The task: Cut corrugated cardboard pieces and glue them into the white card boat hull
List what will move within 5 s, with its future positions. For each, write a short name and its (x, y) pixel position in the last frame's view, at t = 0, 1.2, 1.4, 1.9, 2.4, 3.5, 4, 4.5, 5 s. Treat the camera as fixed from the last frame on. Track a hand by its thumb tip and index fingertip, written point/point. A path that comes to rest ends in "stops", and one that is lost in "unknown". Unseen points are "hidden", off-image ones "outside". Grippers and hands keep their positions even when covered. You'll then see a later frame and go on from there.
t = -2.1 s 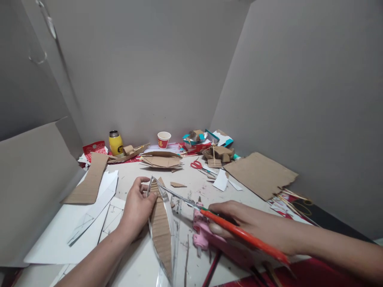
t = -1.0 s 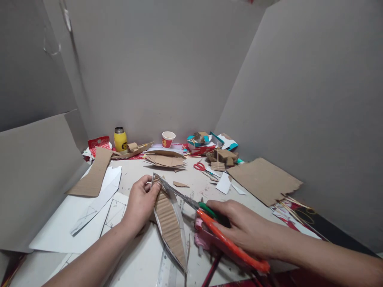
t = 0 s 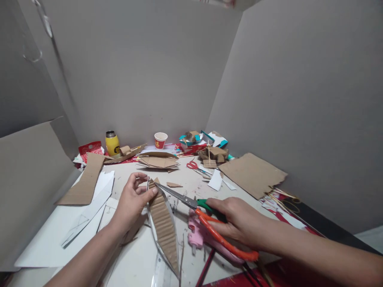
white card boat hull with corrugated cardboard lining: (163, 227) (160, 235) stops
left hand: (157, 187)/(148, 179) (159, 191)/(151, 185) (160, 191)/(151, 185) (159, 190)/(151, 186) (160, 189)/(152, 186) (160, 187)/(159, 186) (162, 188)/(161, 184) stops
right hand: (202, 220)/(213, 221) (203, 214)/(210, 211) (204, 215)/(211, 212) (206, 214)/(214, 213) (204, 215)/(211, 211) (206, 214)/(210, 211) (200, 216)/(205, 213) (197, 216)/(202, 213) (196, 216)/(202, 218)

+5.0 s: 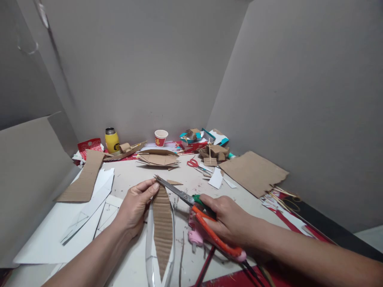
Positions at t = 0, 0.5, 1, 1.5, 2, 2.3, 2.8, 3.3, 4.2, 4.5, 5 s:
white card boat hull with corrugated cardboard lining: (161, 234) (163, 234) (165, 234) (166, 234) (164, 235) (165, 236) (168, 242) (168, 251) (167, 263) stops
large scissors with green and orange handles: (194, 204) (192, 198) (192, 202) (192, 204) (193, 203) (202, 189) stops
left hand: (163, 185)/(163, 182) (163, 187)/(163, 184) (162, 186)/(162, 182) (163, 187)/(163, 182) (164, 186)/(165, 183) (166, 190)/(164, 189) (174, 201)/(172, 200) (173, 203)/(169, 201) (171, 213)/(174, 212) (171, 215)/(175, 214) (173, 219)/(175, 214)
right hand: (196, 214)/(203, 216) (195, 210)/(201, 206) (195, 213)/(199, 211) (195, 216)/(201, 214) (196, 216)/(201, 217) (206, 197)/(214, 200) (192, 197)/(190, 193) (177, 202)/(180, 202) (178, 216)/(180, 221) (178, 214)/(178, 217) (177, 214)/(182, 210)

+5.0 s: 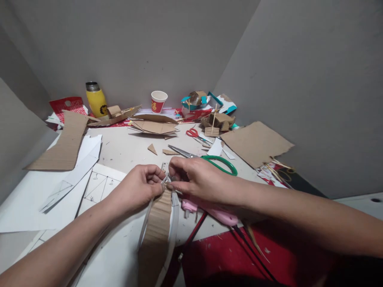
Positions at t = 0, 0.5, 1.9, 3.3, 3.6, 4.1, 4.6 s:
white card boat hull with corrugated cardboard lining: (158, 230) (158, 222) (166, 203) (143, 176) (145, 174) (149, 187) (154, 185)
left hand: (166, 189)/(169, 184) (165, 178)/(171, 177) (173, 166)/(178, 169) (134, 142)/(154, 155) (136, 143)/(156, 158) (146, 148)/(165, 160) (150, 151)/(168, 159)
right hand: (171, 184)/(176, 180) (178, 187)/(175, 185) (179, 168)/(174, 169) (154, 229)/(154, 229) (156, 244)/(150, 229) (164, 156)/(161, 121) (161, 164)/(152, 121)

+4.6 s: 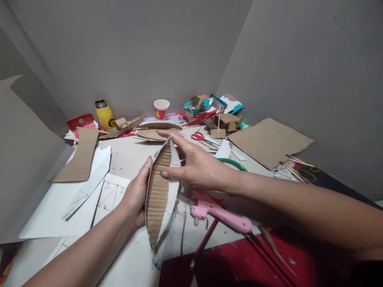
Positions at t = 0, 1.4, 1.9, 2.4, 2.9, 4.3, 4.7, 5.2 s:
white card boat hull with corrugated cardboard lining: (161, 193) (185, 182) (174, 197) (171, 198) (162, 189) (175, 178) (179, 176) (177, 179)
left hand: (156, 160)/(174, 167) (166, 159)/(181, 157) (168, 165)/(184, 176) (170, 165)/(189, 179) (155, 160)/(163, 161) (168, 176)/(168, 152) (169, 179)/(170, 155) (173, 181)/(169, 153)
right hand: (167, 172)/(155, 133) (200, 162)/(188, 140) (175, 183)/(166, 167) (166, 177)/(158, 166) (211, 152)/(194, 137) (203, 163)/(210, 173) (200, 165)/(189, 161) (201, 159)/(188, 157)

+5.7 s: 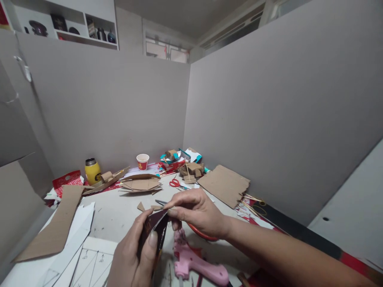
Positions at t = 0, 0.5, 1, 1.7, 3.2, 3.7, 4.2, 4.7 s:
white card boat hull with corrugated cardboard lining: (154, 235) (161, 250) (168, 270) (183, 279) (144, 220) (150, 223) (154, 227) (157, 228)
pink hot glue gun: (191, 260) (191, 260) (191, 260) (191, 260) (199, 239) (200, 236) (201, 231) (203, 231)
left hand: (152, 228)/(153, 210) (154, 223)/(159, 214) (169, 238)/(163, 240) (166, 233)/(159, 240) (122, 202)/(121, 204) (135, 214)/(134, 215) (141, 217)/(141, 220) (145, 219)/(144, 225)
right hand: (169, 212)/(163, 213) (170, 217)/(165, 218) (166, 235)/(162, 226) (166, 231)/(166, 225) (209, 251)/(202, 246) unknown

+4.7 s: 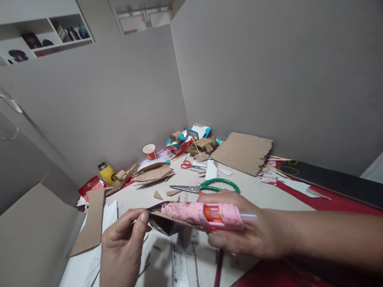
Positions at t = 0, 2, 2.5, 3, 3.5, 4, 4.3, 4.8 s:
white card boat hull with corrugated cardboard lining: (163, 218) (163, 217) (161, 217) (173, 231) (170, 236) (166, 237) (165, 237) (165, 240)
pink hot glue gun: (204, 215) (216, 219) (230, 246) (233, 244) stops
left hand: (148, 214)/(151, 218) (147, 214)/(148, 218) (137, 211)/(141, 209) (156, 232)/(162, 240) (157, 234)/(154, 228) (153, 233)/(152, 237) (153, 229)/(151, 235) (155, 231)/(153, 238)
right hand: (207, 240)/(220, 229) (216, 241)/(227, 242) (235, 242)/(239, 242) (201, 230)/(190, 223) (169, 233)/(168, 237) (162, 235)/(164, 238) (163, 238)/(167, 242) (164, 241)/(171, 239)

